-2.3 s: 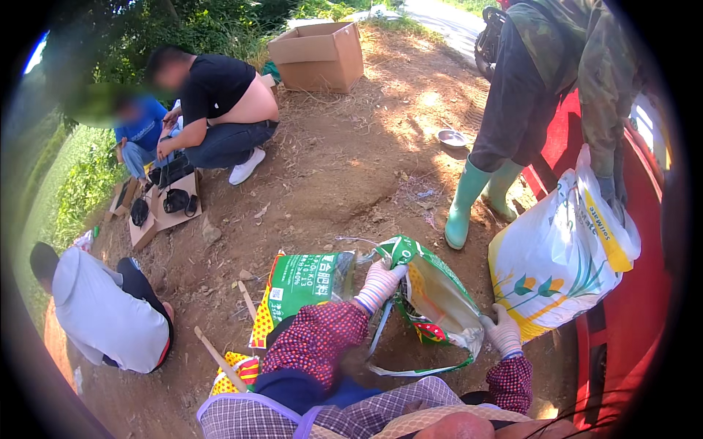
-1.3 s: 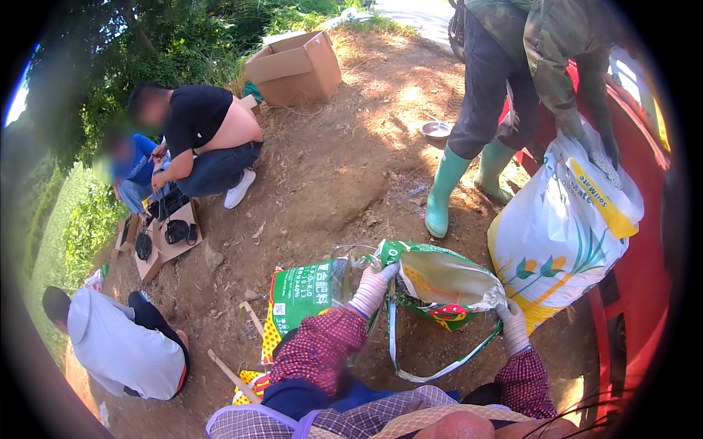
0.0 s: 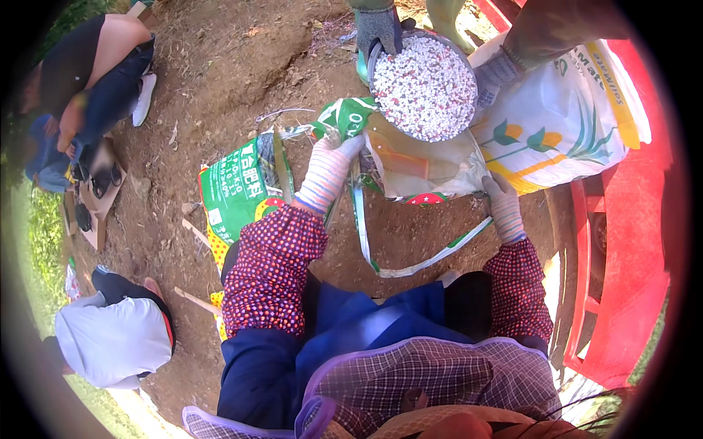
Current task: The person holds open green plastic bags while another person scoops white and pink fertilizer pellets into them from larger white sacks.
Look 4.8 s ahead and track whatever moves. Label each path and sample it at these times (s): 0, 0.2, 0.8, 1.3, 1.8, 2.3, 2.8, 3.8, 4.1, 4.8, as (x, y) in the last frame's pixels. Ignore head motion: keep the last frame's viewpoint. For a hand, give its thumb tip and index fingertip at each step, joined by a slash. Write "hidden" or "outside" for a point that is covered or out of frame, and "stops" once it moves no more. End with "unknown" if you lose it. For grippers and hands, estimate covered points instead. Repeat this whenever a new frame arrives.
green plastic fertilizer bag with strap: (415, 162) (415, 166) (395, 144) (410, 149) (408, 138) (404, 146) (396, 139) (403, 145) (409, 154) (403, 160)
left hand: (362, 138)/(362, 125) (360, 144)/(358, 132) (373, 136)/(370, 128) (349, 128)/(348, 120) (349, 131)/(346, 122) (357, 144)/(345, 134) (352, 146)/(349, 131) (352, 151)/(350, 145) (339, 146)/(340, 135) (353, 139)/(351, 130)
right hand: (488, 177)/(483, 174) (484, 171)/(478, 167) (480, 163)/(472, 165) (503, 182)/(496, 192) (482, 166)/(475, 170) (492, 144)/(504, 127) (464, 149)/(498, 126) (474, 169)/(472, 164) (497, 172)/(488, 163) (489, 170)/(483, 161)

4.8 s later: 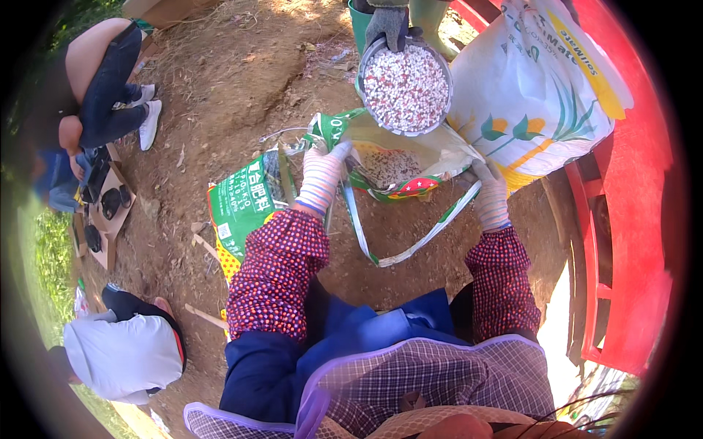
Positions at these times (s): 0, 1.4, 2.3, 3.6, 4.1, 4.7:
green plastic fertilizer bag with strap: (395, 160) (387, 169) (390, 183) (395, 175) (399, 189) (392, 184)
left hand: (347, 144)/(345, 136) (319, 148)/(317, 136) (347, 144)/(342, 143) (343, 170)/(327, 155) (348, 156)/(334, 142) (343, 163)/(327, 154)
right hand: (479, 161)/(473, 154) (478, 197)/(468, 184) (452, 198)/(447, 191) (464, 184)/(460, 175) (471, 183)/(464, 173) (453, 187)/(449, 174)

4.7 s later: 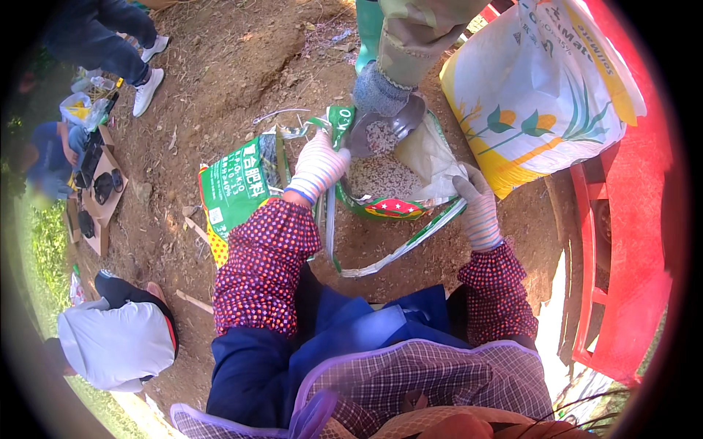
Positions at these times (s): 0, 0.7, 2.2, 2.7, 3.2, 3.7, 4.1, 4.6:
green plastic fertilizer bag with strap: (395, 171) (394, 164) (402, 169) (405, 172) (409, 180) (407, 182) (400, 176) (400, 175)
left hand: (344, 146)/(328, 136) (346, 145)/(331, 135) (345, 126)/(337, 123) (344, 124)/(335, 123) (343, 124)/(334, 122) (350, 125)/(341, 127) (351, 128)/(340, 126) (352, 120)/(351, 124)
right hand: (459, 179)/(456, 165) (452, 187)/(445, 173) (480, 179)/(476, 180) (479, 180)/(473, 179) (486, 180)/(477, 178) (476, 180)/(467, 180) (466, 179)/(460, 179) (467, 180)/(462, 182)

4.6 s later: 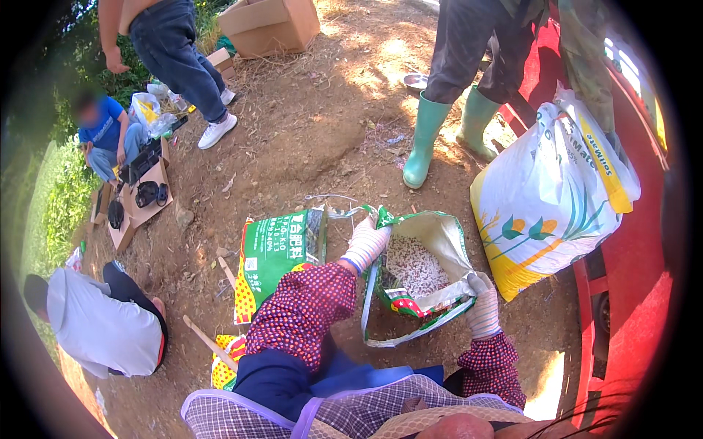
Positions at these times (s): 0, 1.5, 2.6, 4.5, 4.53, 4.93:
green plastic fertilizer bag with strap: (420, 267) (422, 263) (420, 263) (419, 282) (419, 283) (413, 270)

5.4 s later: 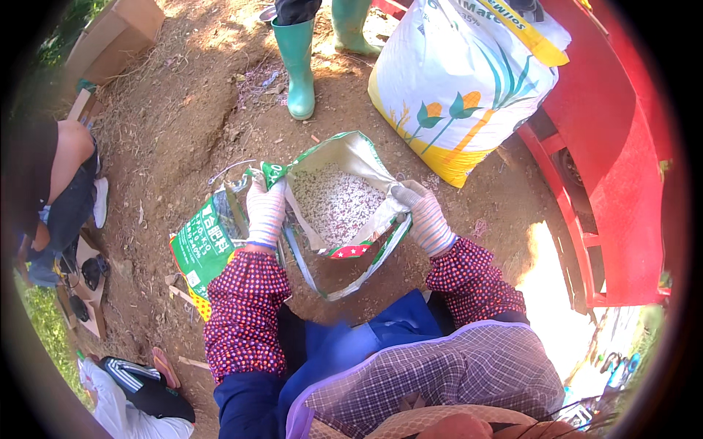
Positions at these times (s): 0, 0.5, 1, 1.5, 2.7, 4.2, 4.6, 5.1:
green plastic fertilizer bag with strap: (338, 198) (338, 196) (340, 196) (341, 196) (346, 215) (353, 223) (342, 207) (346, 206)
left hand: (282, 175)/(279, 171) (280, 175)/(278, 171) (283, 175)/(279, 172) (282, 174)/(280, 171) (283, 171)/(278, 173) (269, 193)/(267, 193) (271, 177)/(270, 185) (284, 173)/(284, 183)
right hand: (399, 187)/(393, 189) (395, 188)/(391, 190) (395, 190)/(390, 192) (399, 188)/(391, 190) (410, 179)/(405, 177) (450, 225)/(437, 215) (423, 198)/(420, 196) (362, 263)/(357, 237)

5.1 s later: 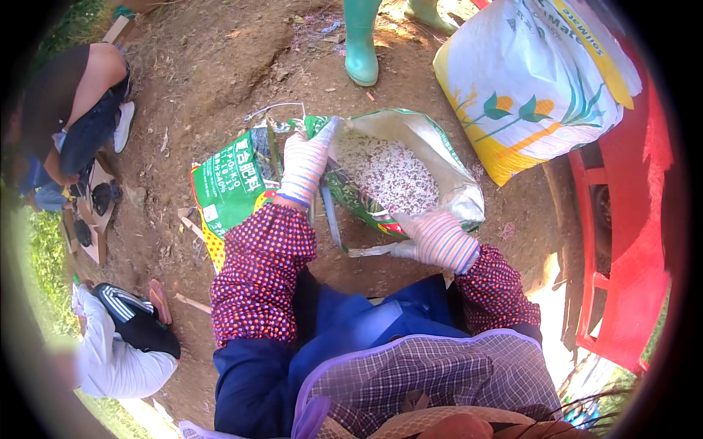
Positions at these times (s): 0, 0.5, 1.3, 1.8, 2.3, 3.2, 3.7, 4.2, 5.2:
green plastic fertilizer bag with strap: (398, 173) (393, 177) (395, 196) (397, 179) (397, 175) (399, 177) (407, 176) (400, 182) (400, 176)
right hand: (400, 237)/(401, 209) (412, 250)/(415, 240) (410, 257)/(410, 246) (451, 179)/(457, 174) (448, 186)/(452, 182) (464, 183)/(462, 176) (465, 172)/(465, 170) (473, 176)/(474, 173) (466, 169)/(465, 165)

